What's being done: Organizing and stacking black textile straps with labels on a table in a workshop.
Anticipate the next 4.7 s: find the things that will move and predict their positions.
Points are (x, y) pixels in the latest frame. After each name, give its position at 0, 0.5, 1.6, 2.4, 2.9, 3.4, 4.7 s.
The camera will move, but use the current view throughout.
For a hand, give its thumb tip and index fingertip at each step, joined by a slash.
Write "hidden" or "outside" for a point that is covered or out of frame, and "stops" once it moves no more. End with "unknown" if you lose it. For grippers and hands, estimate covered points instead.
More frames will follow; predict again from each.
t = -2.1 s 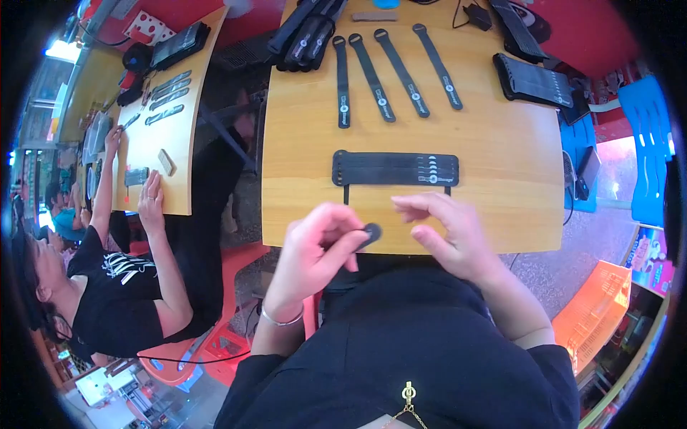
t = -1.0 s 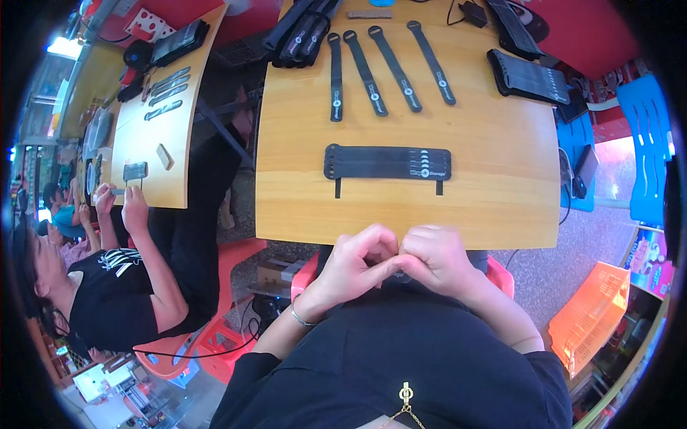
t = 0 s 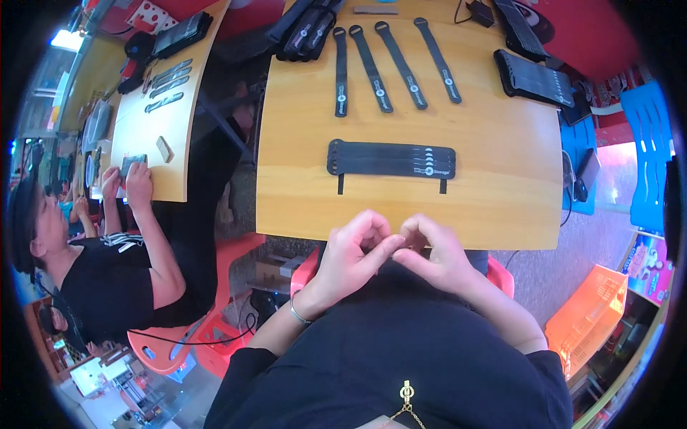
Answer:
black strap with white logo: (392, 251) (386, 226) (390, 181) stops
left hand: (400, 236)/(390, 233) (339, 232)/(345, 213) (330, 174)/(326, 164) stops
right hand: (398, 246)/(407, 241) (456, 221)/(461, 213) (459, 187)/(458, 177) (457, 183)/(465, 176) (455, 183)/(465, 182) stops

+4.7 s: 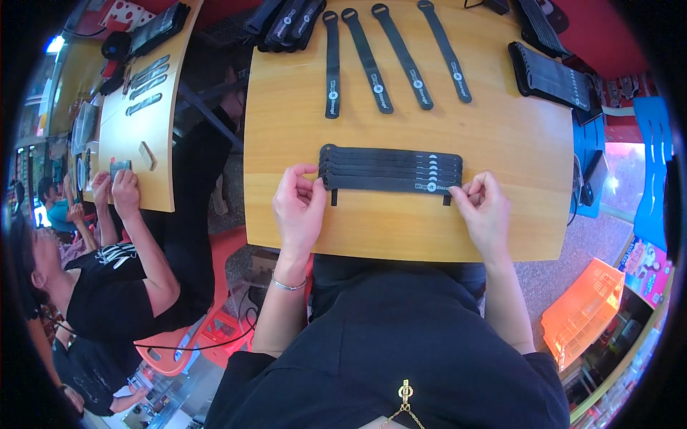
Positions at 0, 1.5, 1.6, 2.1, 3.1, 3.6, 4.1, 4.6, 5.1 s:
left hand: (322, 178)/(318, 168) (323, 178)/(321, 170) (322, 178)/(320, 170) (323, 177)/(320, 168) (321, 178)/(320, 171) (333, 182)/(324, 171) (337, 184)/(324, 172) (336, 186)/(326, 171) (414, 244)/(411, 186)

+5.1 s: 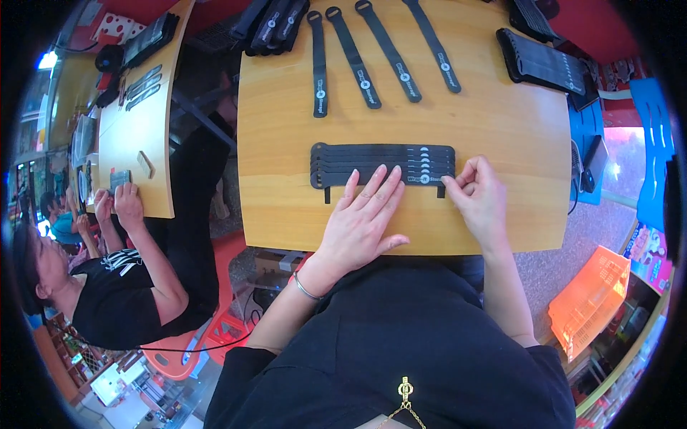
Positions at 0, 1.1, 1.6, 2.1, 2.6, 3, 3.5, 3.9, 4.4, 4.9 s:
black strap with white logo: (435, 42) (435, 42) (435, 42) (435, 42) (432, 40) (453, 33) (445, 139) (381, 237) (389, 217) (387, 198)
left hand: (410, 239)/(404, 180) (426, 243)/(422, 181) (404, 237)/(383, 169) (407, 242)/(389, 167) (396, 233)/(386, 178) (359, 200)/(359, 197) (343, 203)/(347, 178) (311, 221)/(330, 201) (324, 209)/(329, 200) (320, 193)/(322, 181)
right hand: (449, 177)/(468, 176) (419, 233)/(431, 184) (447, 219)/(465, 171) (411, 236)/(418, 179) (455, 88)/(460, 73) (460, 68)/(468, 55) (483, 200)/(486, 196) (445, 243)/(442, 233) (446, 227)/(451, 217) (453, 200)/(454, 196)

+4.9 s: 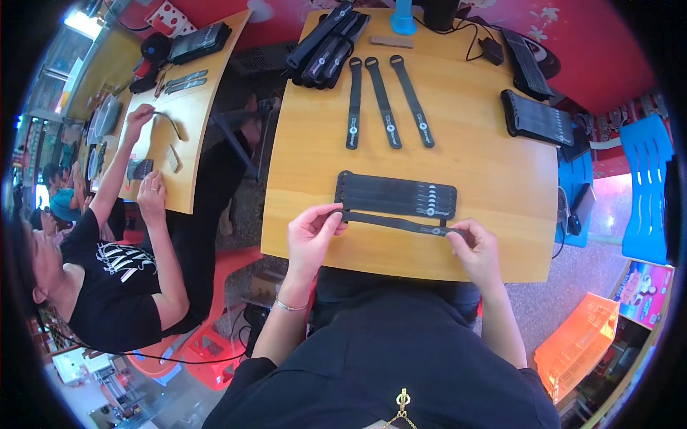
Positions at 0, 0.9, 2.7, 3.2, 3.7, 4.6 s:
black strap with white logo: (397, 223) (394, 213) stops
right hand: (452, 231)/(453, 227) (458, 223)/(462, 220) (456, 217)/(466, 215) unknown

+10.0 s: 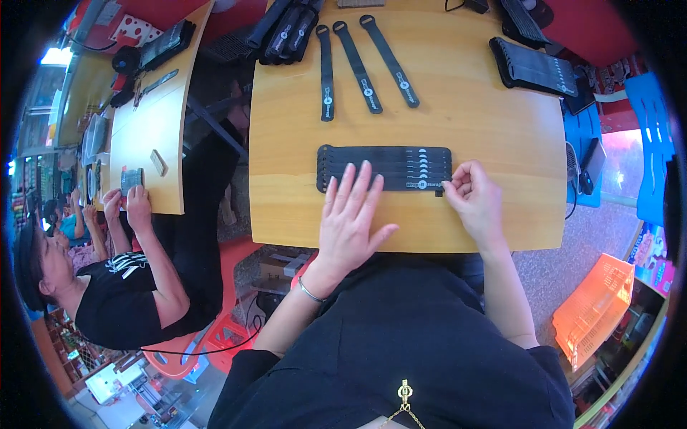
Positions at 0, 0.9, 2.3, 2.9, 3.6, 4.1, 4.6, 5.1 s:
left hand: (389, 216)/(377, 173) (427, 237)/(419, 177) (375, 223)/(381, 221) (386, 261)/(374, 259) (278, 185)/(283, 184) (275, 174)/(279, 172) (278, 174)/(281, 172) (388, 222)/(383, 189)
right hand: (449, 181)/(459, 177) (451, 181)/(461, 172) (432, 223)/(427, 206) (388, 268)/(385, 263) (431, 201)/(426, 194) (454, 185)/(452, 171) (418, 225)/(418, 191) (429, 217)/(431, 187)

